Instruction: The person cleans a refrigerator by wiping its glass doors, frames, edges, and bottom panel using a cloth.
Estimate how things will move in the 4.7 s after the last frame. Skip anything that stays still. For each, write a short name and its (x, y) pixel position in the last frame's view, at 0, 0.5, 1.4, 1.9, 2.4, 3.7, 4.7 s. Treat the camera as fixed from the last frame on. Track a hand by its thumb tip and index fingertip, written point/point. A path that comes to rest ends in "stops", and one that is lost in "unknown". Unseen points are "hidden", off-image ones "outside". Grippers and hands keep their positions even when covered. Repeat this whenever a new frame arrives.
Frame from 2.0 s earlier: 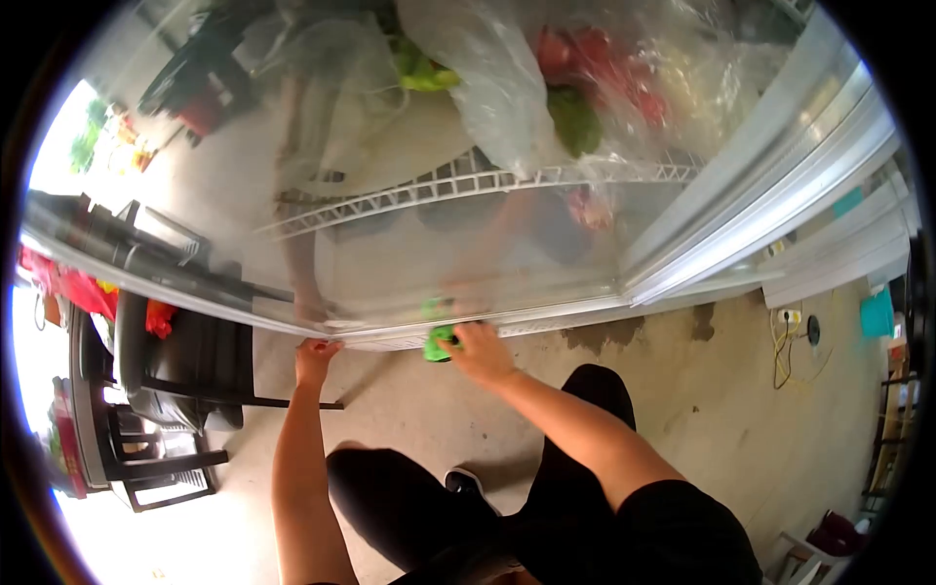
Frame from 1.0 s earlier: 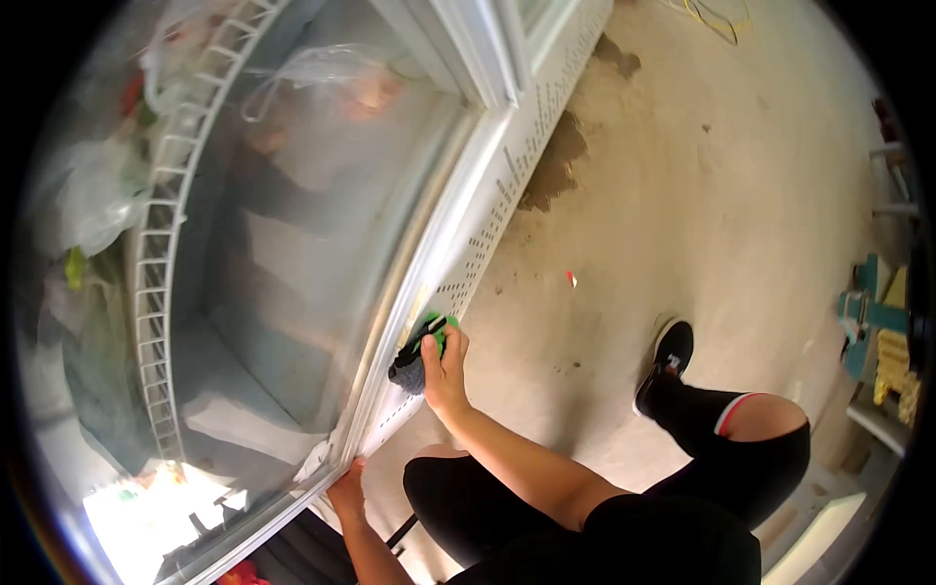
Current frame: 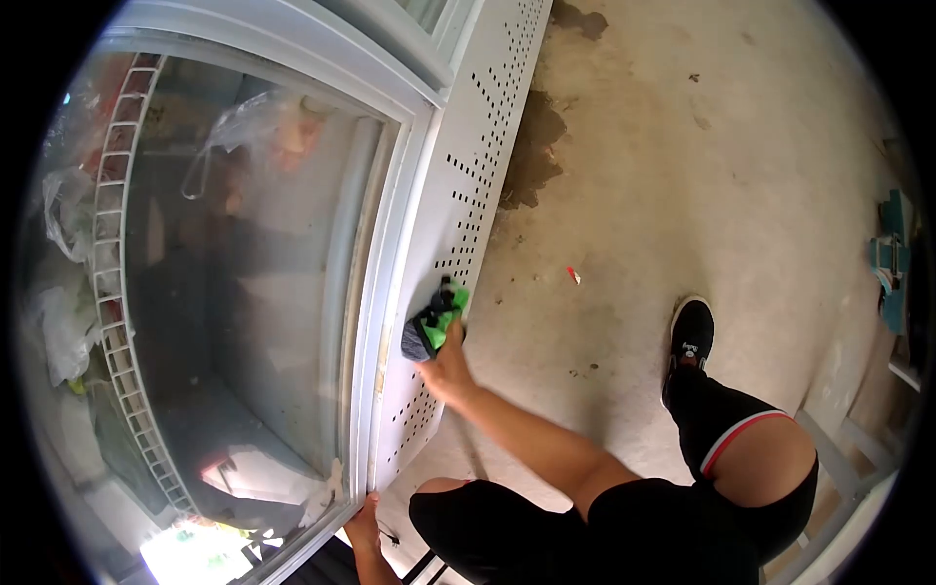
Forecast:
green and gray cleaning cloth: (434, 322) (420, 372) (481, 267) (463, 231) (508, 133) (487, 82) (496, 101)
right hand: (408, 354)/(426, 313) (412, 382)/(438, 355) (480, 254)/(459, 253) (463, 222)/(449, 231) (502, 130)/(505, 126) (458, 103)/(476, 76) (472, 124)/(487, 100)

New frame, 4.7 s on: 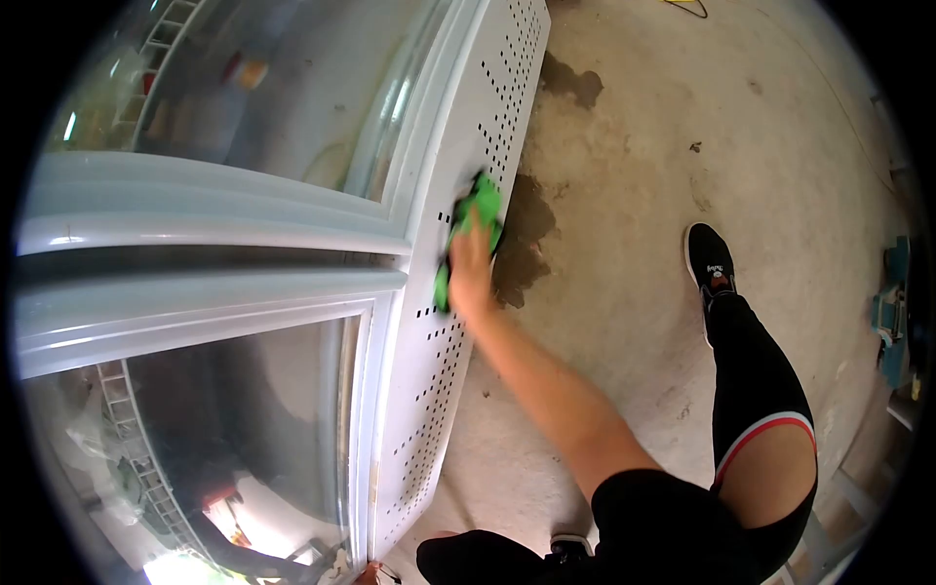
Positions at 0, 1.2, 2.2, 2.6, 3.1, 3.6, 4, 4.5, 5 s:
green and gray cleaning cloth: (472, 224) (531, 100) (543, 190) (478, 170) (523, 88) (534, 77) (515, 124) (511, 58) (512, 7)
left hand: (371, 566)/(355, 555) (455, 524)/(444, 520) (498, 334)/(509, 321) (503, 379)/(505, 373) (516, 357)/(512, 353) (499, 331)/(496, 325) (526, 281)/(524, 277) (539, 200)/(538, 205) (489, 105)/(469, 61)
right hand: (447, 255)/(464, 221) (508, 74)/(500, 83) (541, 155)/(539, 160) (478, 204)/(477, 155) (515, 96)/(528, 77) (530, 65)/(540, 63) (506, 126)/(519, 112) (511, 62)/(522, 46) (512, 13)/(525, 3)

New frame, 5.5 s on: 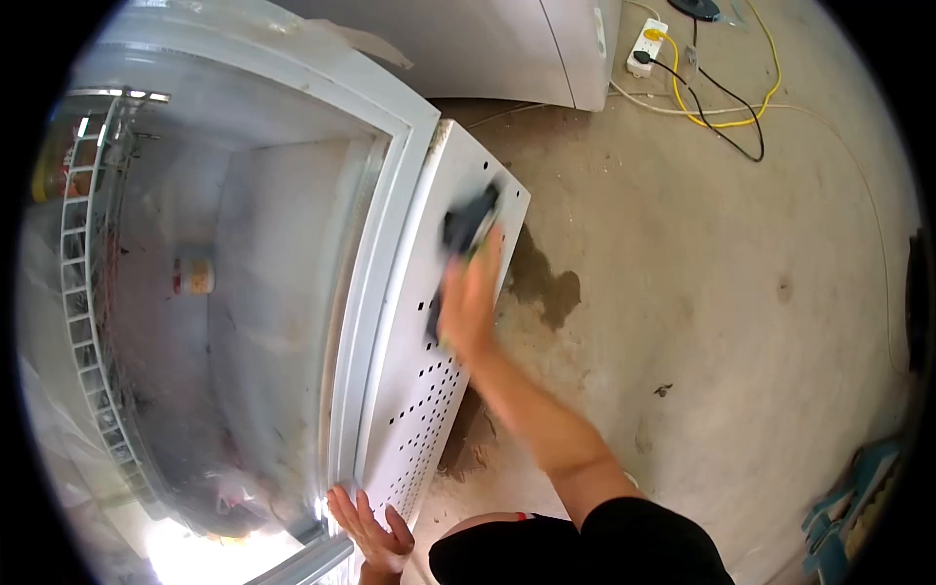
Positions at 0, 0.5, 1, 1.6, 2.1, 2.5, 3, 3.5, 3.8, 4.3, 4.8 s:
green and gray cleaning cloth: (464, 241) (479, 163) (503, 210) (460, 168) (461, 205) (450, 216) (489, 238) (501, 255) (513, 224) (494, 295) (438, 500)
right hand: (454, 266)/(470, 231) (465, 173)/(473, 154) (491, 205)/(496, 195) (471, 206)/(465, 158) (459, 232)/(454, 180) (441, 230)/(451, 184) (476, 251)/(489, 223) (493, 260)/(504, 238) (511, 214)/(519, 200) (490, 287)/(505, 267) (448, 455)/(443, 447)

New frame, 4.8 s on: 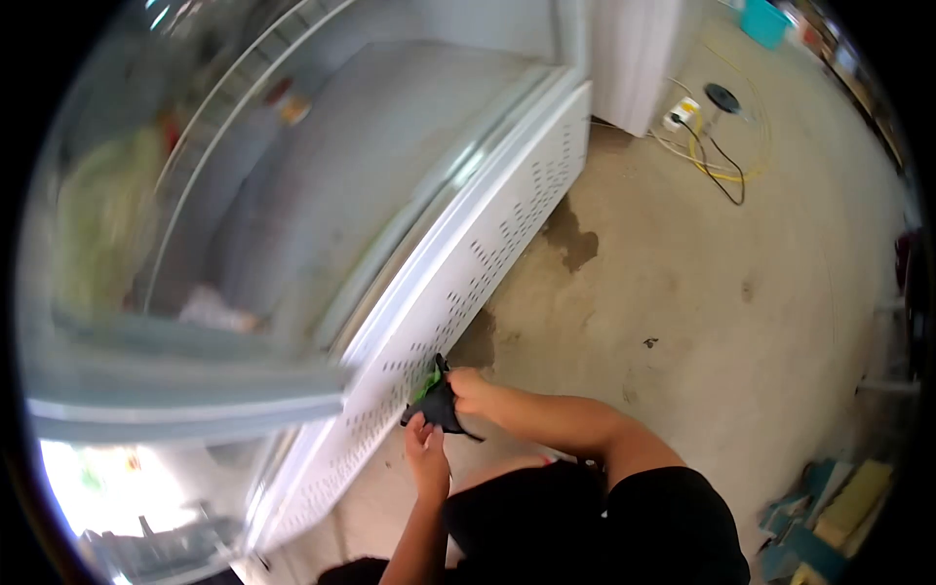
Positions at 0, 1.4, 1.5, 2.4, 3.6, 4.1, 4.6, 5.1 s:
green and gray cleaning cloth: (434, 401) (467, 425) (461, 419) (470, 416) (370, 522) outside (719, 570) (803, 474)
right glass refrigerator door: (263, 183) (263, 183) (263, 183) (263, 183) hidden hidden hidden (858, 98)
left hand: (433, 430)/(427, 418) (440, 424)/(445, 407) (432, 422)/(437, 409) (445, 418)/(455, 404) (413, 440)/(417, 427) (492, 493)/(504, 501) (564, 467)/(578, 459) (548, 438)/(559, 428)
right hand: (454, 358)/(447, 354) (444, 415)/(437, 407) (444, 405)/(442, 397) (453, 405)/(452, 380) (355, 538)/(343, 474) (422, 578)/(434, 545) (734, 560)/(751, 527) (837, 441)/(838, 421)

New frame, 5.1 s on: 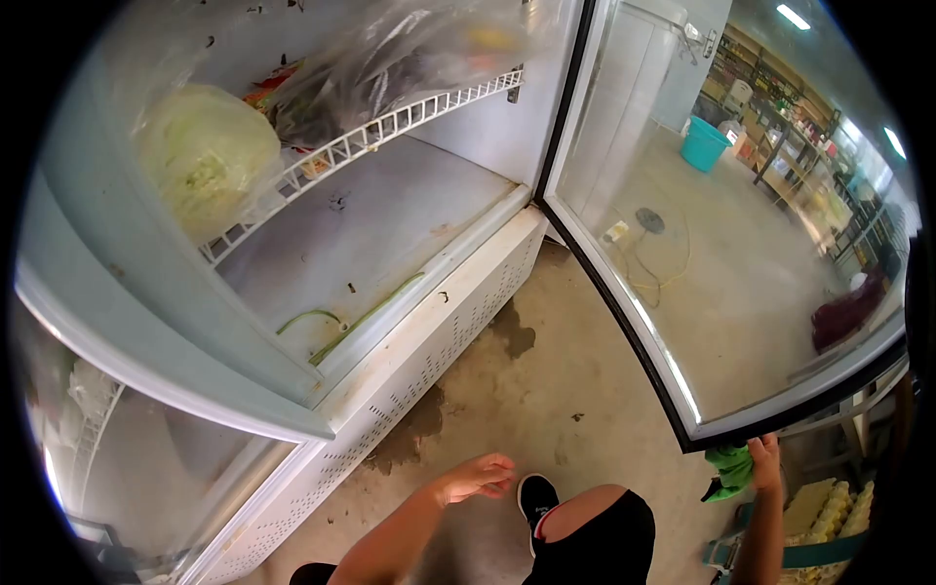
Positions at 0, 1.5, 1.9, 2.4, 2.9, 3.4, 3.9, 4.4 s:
green and gray cleaning cloth: (728, 469) (374, 376) (348, 422) (394, 369) (333, 408) (277, 471) (184, 554) (157, 562)
left glass refrigerator door: (124, 461) (124, 461) (124, 461) (61, 437) hidden hidden hidden hidden
right glass refrigerator door: (746, 212) (625, 294) stops
left hand: (510, 471)/(515, 468) (399, 492)/(399, 484) (301, 484)/(301, 470) (319, 433)/(325, 423) (373, 504)/(370, 503) (410, 562)/(416, 553) outside outside
right hand: (750, 438)/(746, 426) (377, 379)/(376, 363) (344, 413)/(342, 401) (393, 363)/(390, 344) (339, 433)/(340, 422) (292, 491)/(281, 480) (205, 567)/(195, 563) (180, 584)/(169, 578)

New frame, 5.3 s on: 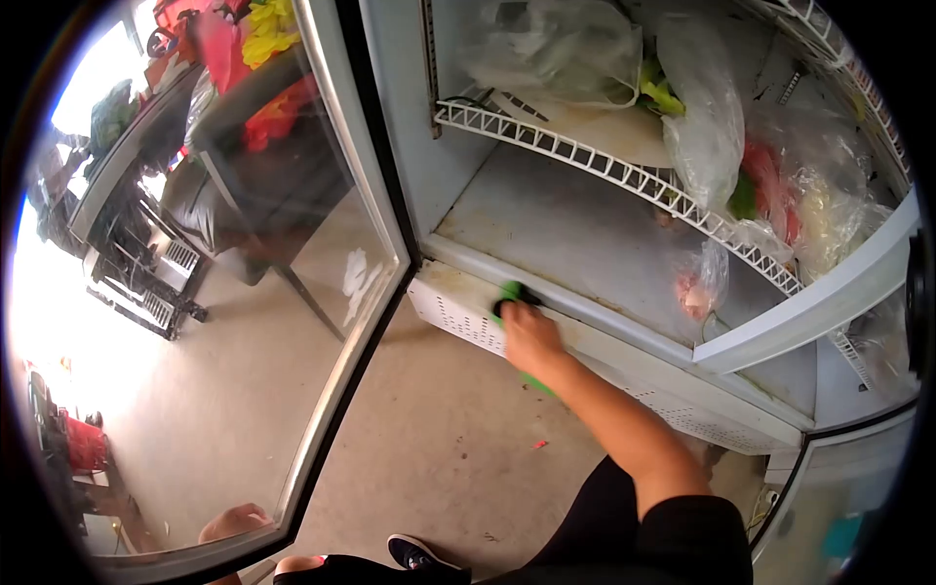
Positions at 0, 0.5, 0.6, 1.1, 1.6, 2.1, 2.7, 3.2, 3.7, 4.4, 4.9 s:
green and gray cleaning cloth: (515, 304) (526, 310) (497, 301) (547, 317) (567, 330) (773, 446) outside outside (682, 538) (688, 472) (724, 506)
left glass refrigerator door: (183, 263) (188, 251) (183, 247) (218, 286) (262, 321) (544, 477) (747, 222) (767, 164) stops
right glass refrigerator door: (834, 505) (834, 505) (834, 505) (834, 505) (834, 505) (834, 505) hidden hidden (889, 443) (868, 358) (881, 271)
left hand: (269, 526)/(260, 527) (272, 534)/(268, 529) (273, 536)/(269, 530) (307, 553)/(306, 550) (412, 565)/(412, 562) (550, 561)/(552, 561) (694, 403)/(692, 396) (714, 501)/(717, 480) (731, 519)/(755, 471) (661, 507)/(684, 473) (653, 552)/(677, 519)
right hand: (515, 332)/(513, 315) (517, 336)/(513, 315) (489, 329)/(484, 305) (547, 348)/(547, 325) (556, 361)/(557, 348) (765, 448)/(766, 444) outside outside/(693, 584) (704, 498)/(693, 500) (697, 443)/(729, 418) (751, 473)/(736, 471)

